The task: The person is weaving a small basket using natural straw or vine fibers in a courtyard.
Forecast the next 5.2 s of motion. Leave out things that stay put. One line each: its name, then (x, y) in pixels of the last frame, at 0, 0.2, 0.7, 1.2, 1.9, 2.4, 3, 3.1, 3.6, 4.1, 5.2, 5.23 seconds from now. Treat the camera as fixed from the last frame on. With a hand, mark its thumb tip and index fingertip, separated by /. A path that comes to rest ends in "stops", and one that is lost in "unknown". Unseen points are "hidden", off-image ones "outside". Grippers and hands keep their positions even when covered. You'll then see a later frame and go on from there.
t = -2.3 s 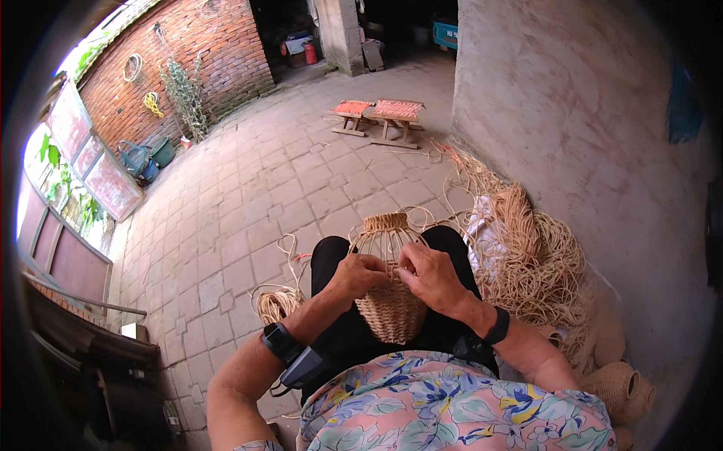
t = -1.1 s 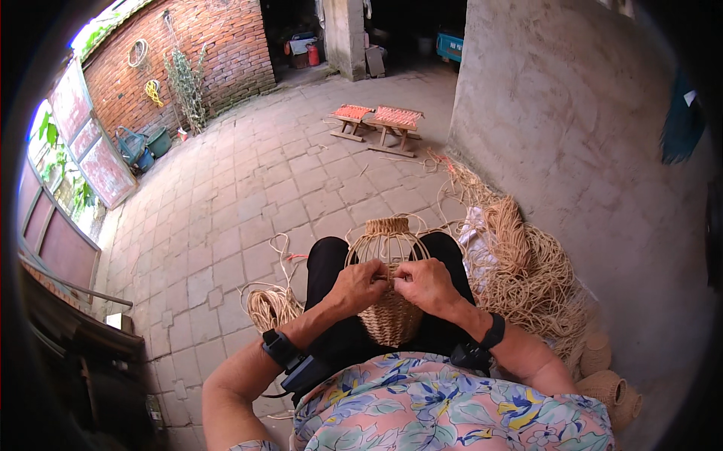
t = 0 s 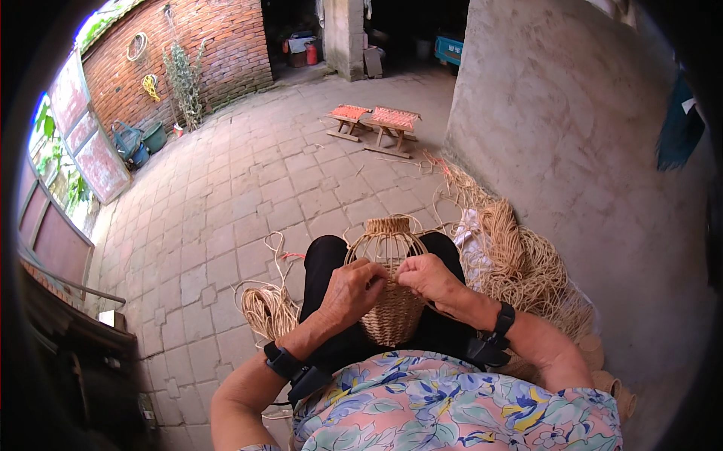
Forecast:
straw cord strand: (393, 277) (395, 278) (392, 277) (396, 282) (397, 287) (393, 283) (402, 281) (404, 280) (383, 266) (416, 321) (387, 272) (387, 272)
left hand: (382, 281)/(383, 278) (385, 282)/(386, 278) (386, 284)/(384, 280) (381, 285)/(378, 278) (378, 278)/(379, 273) (373, 269)/(376, 264) (381, 276)/(376, 276) (384, 274)/(379, 274) (377, 274)/(374, 273) (380, 277)/(376, 275) stops
right hand: (398, 279)/(398, 284) (397, 281)/(397, 285) (394, 278)/(393, 280) (403, 288)/(409, 282) (405, 294)/(409, 289) (406, 296)/(411, 288) (415, 290)/(419, 283) (417, 287)/(421, 279) (393, 282)/(393, 277) (393, 291)/(395, 283) (393, 277)/(396, 273) (394, 278)/(395, 274)

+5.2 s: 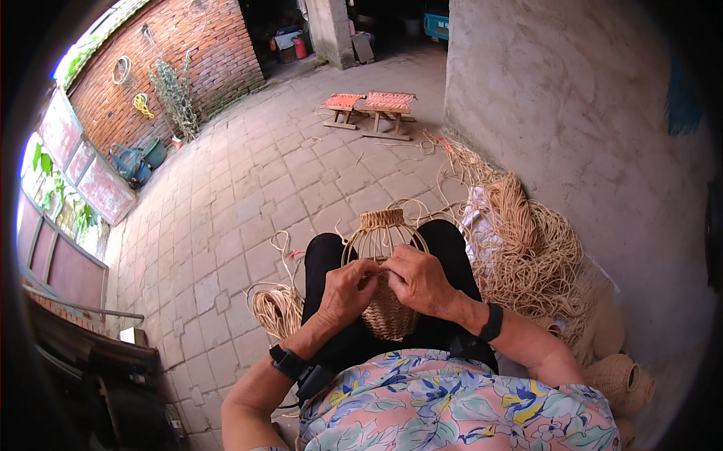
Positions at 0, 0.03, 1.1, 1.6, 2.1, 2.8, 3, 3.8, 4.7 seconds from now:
small woven basket: (386, 286) (386, 287) (388, 279) (391, 278) (390, 275) (388, 278) (387, 275) (385, 276) (403, 278)
straw cord strand: (382, 267) (382, 267) (395, 283) (409, 277) (418, 270) (420, 278) (419, 285) (414, 306) (436, 280)
left hand: (375, 278)/(376, 270) (375, 278)/(376, 271) (375, 284)/(372, 279) (364, 279)/(364, 276) (355, 281)/(357, 280) (364, 291)/(370, 277) (341, 286)/(340, 271) (330, 247)/(320, 229) (407, 288)/(404, 283)
right hand: (389, 273)/(391, 269) (389, 274)/(390, 269) (410, 279)/(421, 264) (427, 272)/(431, 274) (440, 269)/(445, 272) (437, 279)/(444, 282) (439, 284)/(444, 286) (459, 302)/(461, 302) (539, 260)/(541, 262)

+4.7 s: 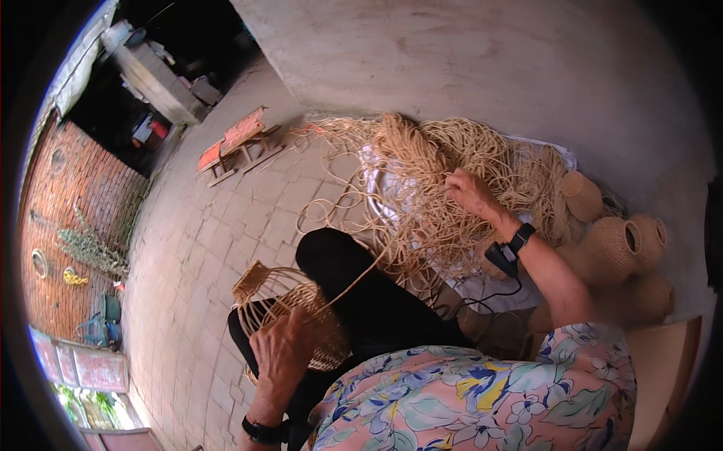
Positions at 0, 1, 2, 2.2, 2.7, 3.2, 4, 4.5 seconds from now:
small woven basket: (298, 320) (293, 320) (279, 288) (280, 287) (288, 303) (277, 298) (291, 309) (299, 319)
straw cord strand: (378, 258) (357, 230) (263, 226) stops
straw cord strand: hidden hidden (444, 246) (433, 255) (406, 182) (315, 257) (299, 282) (323, 301)
left hand: (309, 325)/(302, 325) (241, 317)/(246, 327) (267, 319)/(264, 309) (253, 313)/(255, 308) (239, 319)/(258, 311) (245, 335)/(250, 323) (305, 342)/(292, 333) (311, 346)/(297, 338)
right hand: (445, 191)/(449, 190) (353, 92)/(343, 86) (445, 247)/(446, 240) (437, 259)/(437, 255) (414, 175)/(406, 183) (332, 262)/(334, 266) (281, 267)/(283, 272) (334, 332)/(342, 332)

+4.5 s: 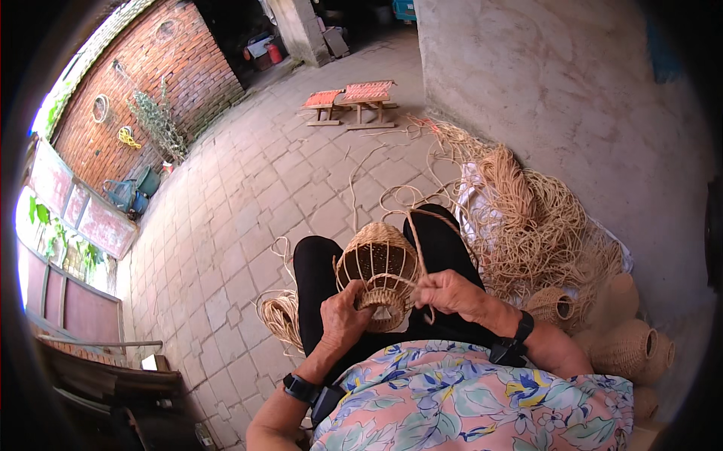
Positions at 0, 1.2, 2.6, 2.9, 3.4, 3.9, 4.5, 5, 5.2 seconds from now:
small woven basket: (378, 273) (378, 280) (385, 262) (382, 269) (391, 262) (383, 261) (387, 265) (385, 270) (381, 269)
straw cord strand: (420, 265) (415, 258) (377, 261) (374, 246) (432, 293) (427, 294) (426, 297) (413, 272) (413, 277)
left hand: (373, 303)/(364, 290) (287, 241)/(303, 246) (356, 283)/(357, 282) (340, 288)/(340, 280) (393, 280)/(404, 272) (400, 305)/(431, 274) (407, 285)/(424, 269) (380, 275)/(393, 252) (382, 279)/(401, 258)
right hand: (417, 297)/(419, 301) (497, 258)/(495, 265) (393, 251)/(389, 268) (411, 254)/(406, 252) (444, 297)/(448, 298) (434, 298)/(438, 299) (428, 278)/(428, 269) (421, 280)/(424, 283) (421, 281)/(428, 286)

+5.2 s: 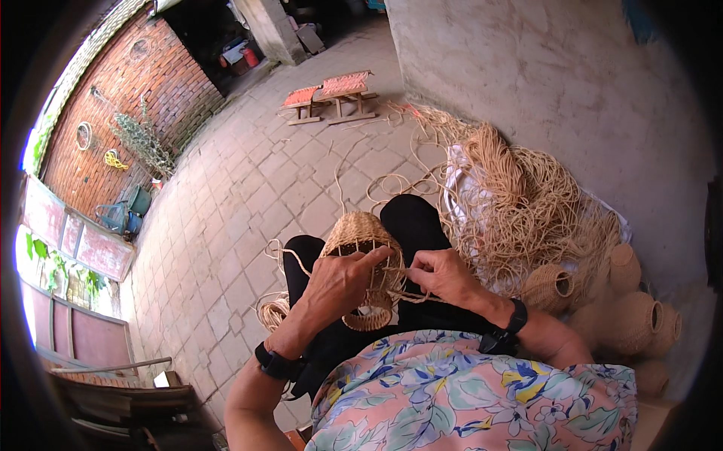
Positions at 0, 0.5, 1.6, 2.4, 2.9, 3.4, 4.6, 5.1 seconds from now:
small woven basket: (363, 265) (362, 265) (354, 272) (346, 277) (350, 277) (356, 276) stops
straw cord strand: (398, 269) (387, 262) (364, 270) (332, 281) (344, 281) (365, 273) (349, 290) (364, 269)
left hand: (366, 275)/(382, 252) (358, 261)/(372, 247) (342, 282)/(347, 250) (322, 292)/(315, 270) (333, 299)/(328, 270) (349, 284)/(356, 251) (343, 295)/(336, 278) (357, 289)/(355, 265)
right hand: (407, 272)/(414, 278) (394, 264)/(401, 266) (385, 269)/(386, 265) (349, 278)/(343, 274) (359, 276)/(354, 272) (377, 281)/(375, 277) (359, 291)/(349, 288) (373, 274)/(368, 271)

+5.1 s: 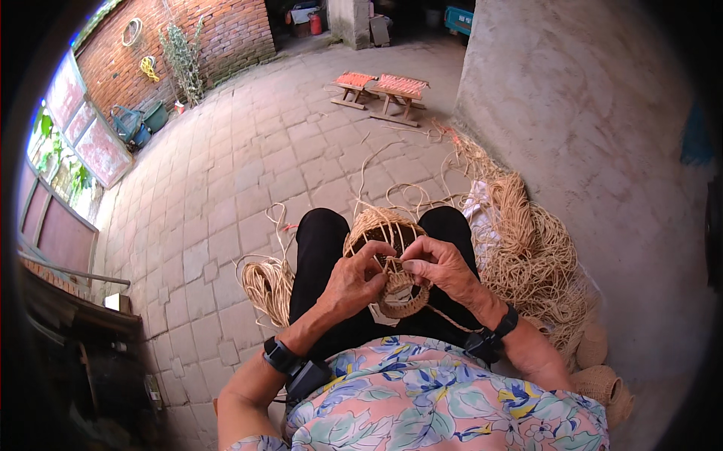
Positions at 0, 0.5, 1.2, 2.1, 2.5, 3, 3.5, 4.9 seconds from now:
straw cord strand: (396, 260) (389, 266) (381, 262) (378, 262) (376, 261) (390, 263) (377, 273) (373, 267)
left hand: (381, 278)/(387, 254) (374, 269)/(373, 251) (377, 269)/(379, 244) (379, 267)/(382, 246) (381, 268)/(386, 246) (389, 257)/(401, 243) (395, 248)/(412, 237) (369, 270)/(371, 264)
right hand: (406, 268)/(402, 264) (406, 268)/(403, 264) (398, 267)/(392, 262) (393, 269)/(384, 264) (393, 268)/(381, 263) (403, 271)/(400, 267) (402, 274)/(401, 269) (385, 267)/(381, 261)

